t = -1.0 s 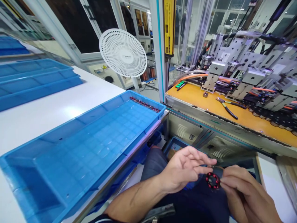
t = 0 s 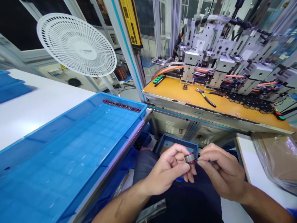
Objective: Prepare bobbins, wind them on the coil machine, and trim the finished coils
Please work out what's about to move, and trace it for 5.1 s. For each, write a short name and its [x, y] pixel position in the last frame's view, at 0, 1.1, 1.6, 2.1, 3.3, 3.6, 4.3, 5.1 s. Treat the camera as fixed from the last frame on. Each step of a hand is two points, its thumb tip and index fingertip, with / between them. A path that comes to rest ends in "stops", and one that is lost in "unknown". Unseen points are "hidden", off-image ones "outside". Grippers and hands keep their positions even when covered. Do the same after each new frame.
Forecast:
ring-shaped wound coil with red wire: [190, 159] [191, 156] [190, 157] [190, 158] [175, 151] [174, 148] [177, 150] [177, 155]
cutting pliers with green and black handles: [205, 95] [205, 95] [205, 95] [205, 95] [205, 95] [209, 120] [193, 173] [197, 171]
left hand: [189, 167]/[189, 161] [177, 146]/[181, 144] [193, 165]/[195, 149] [190, 167]/[194, 156] [173, 159]/[180, 156] [173, 156]/[178, 153] [176, 157]/[181, 154] [176, 163]/[175, 162]
right hand: [202, 160]/[200, 165] [190, 163]/[190, 153] [194, 163]/[192, 161] [201, 163]/[199, 166] [202, 100]/[207, 96] [212, 129]/[210, 116] [197, 193]/[192, 164] [199, 185]/[192, 163]

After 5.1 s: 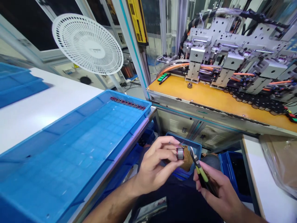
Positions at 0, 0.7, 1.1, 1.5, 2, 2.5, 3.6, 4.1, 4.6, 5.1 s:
ring-shaped wound coil with red wire: [180, 154] [180, 157] [179, 156] [178, 156] [176, 155] [171, 153] [122, 122] [142, 111] stops
cutting pliers with green and black handles: [200, 171] [197, 177] [194, 177] [195, 177] [200, 170] [222, 106] hidden hidden hidden [213, 93]
left hand: [179, 162]/[177, 161] [176, 162]/[169, 162] [173, 162]/[167, 162] [173, 162]/[168, 160] [171, 162]/[177, 151] [167, 160]/[168, 143] [127, 122]/[127, 119] [143, 111]/[142, 110] [142, 111]/[139, 105] [193, 86]/[188, 77]
right hand: [201, 186]/[195, 162] [205, 205]/[201, 171] [202, 203]/[197, 170] [199, 200]/[194, 169] [203, 184]/[195, 160] [221, 117]/[220, 100] unknown

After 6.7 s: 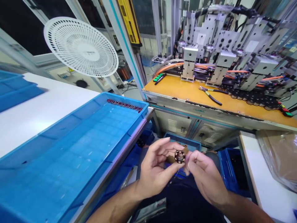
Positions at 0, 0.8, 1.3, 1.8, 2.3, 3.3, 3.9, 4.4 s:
ring-shaped wound coil with copper wire: [180, 157] [187, 164] [188, 167] [190, 175] [188, 175] [182, 178] [185, 174] [189, 171]
left hand: [181, 164]/[169, 140] [190, 175]/[193, 160] [189, 177]/[191, 162] [191, 188]/[194, 170] [189, 188]/[192, 170] [182, 199]/[188, 173] [186, 194]/[191, 171] [188, 182]/[189, 164]
right hand: [189, 160]/[189, 165] [194, 160]/[199, 170] [197, 169]/[206, 178] [188, 160]/[193, 166] [192, 170]/[195, 178] [202, 178]/[198, 170] [197, 175]/[193, 175] [201, 169]/[197, 173]

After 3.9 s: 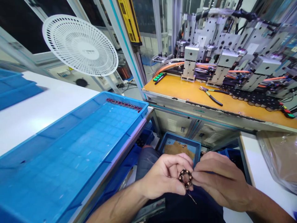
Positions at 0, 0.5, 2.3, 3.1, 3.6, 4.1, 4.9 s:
ring-shaped wound coil with copper wire: [186, 178] [190, 174] [184, 168] [184, 163] [189, 174] [184, 169] [189, 161]
left hand: [186, 199]/[192, 175] [188, 187]/[189, 167] [181, 189]/[183, 167] [179, 194]/[176, 166] [180, 182]/[186, 170] [186, 186]/[177, 167] [184, 176]/[183, 153]
right hand: [198, 179]/[193, 180] [202, 172]/[197, 177] unknown

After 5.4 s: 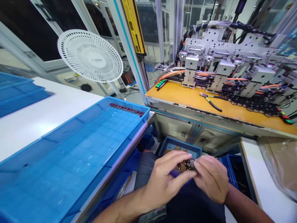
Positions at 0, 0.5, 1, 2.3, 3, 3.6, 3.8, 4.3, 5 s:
ring-shaped wound coil with copper wire: [190, 164] [189, 164] [191, 171] [177, 155] [178, 156] [178, 162] [178, 162] [176, 162] [175, 163]
cutting pliers with green and black handles: [210, 101] [210, 101] [210, 101] [202, 173] [194, 180] [201, 180] [199, 184] [194, 183] [194, 182]
left hand: [196, 176]/[195, 158] [189, 173]/[192, 164] [188, 179]/[196, 174] [177, 163]/[182, 159] [177, 164]/[182, 159] [176, 170]/[164, 166] [175, 168]/[164, 167] [171, 168]/[165, 168] [171, 168]/[165, 168]
right hand: [194, 172]/[193, 168] [198, 171]/[198, 175] [203, 174]/[200, 177] [205, 189]/[201, 165] [198, 200]/[193, 173] [206, 202]/[199, 172] [209, 211]/[200, 176] [203, 215]/[189, 176] [197, 202]/[191, 176]

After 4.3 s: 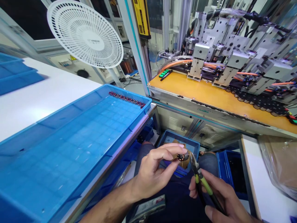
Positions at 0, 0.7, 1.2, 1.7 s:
ring-shaped wound coil with copper wire: [183, 156] [181, 157] [156, 164] [108, 120]
cutting pliers with green and black handles: [200, 178] [199, 176] [199, 110] [199, 85]
left hand: [177, 162]/[172, 161] [176, 161]/[172, 162] [156, 178]/[153, 164] [114, 122]/[114, 119]
right hand: [209, 209]/[195, 170] [202, 196]/[196, 171] unknown

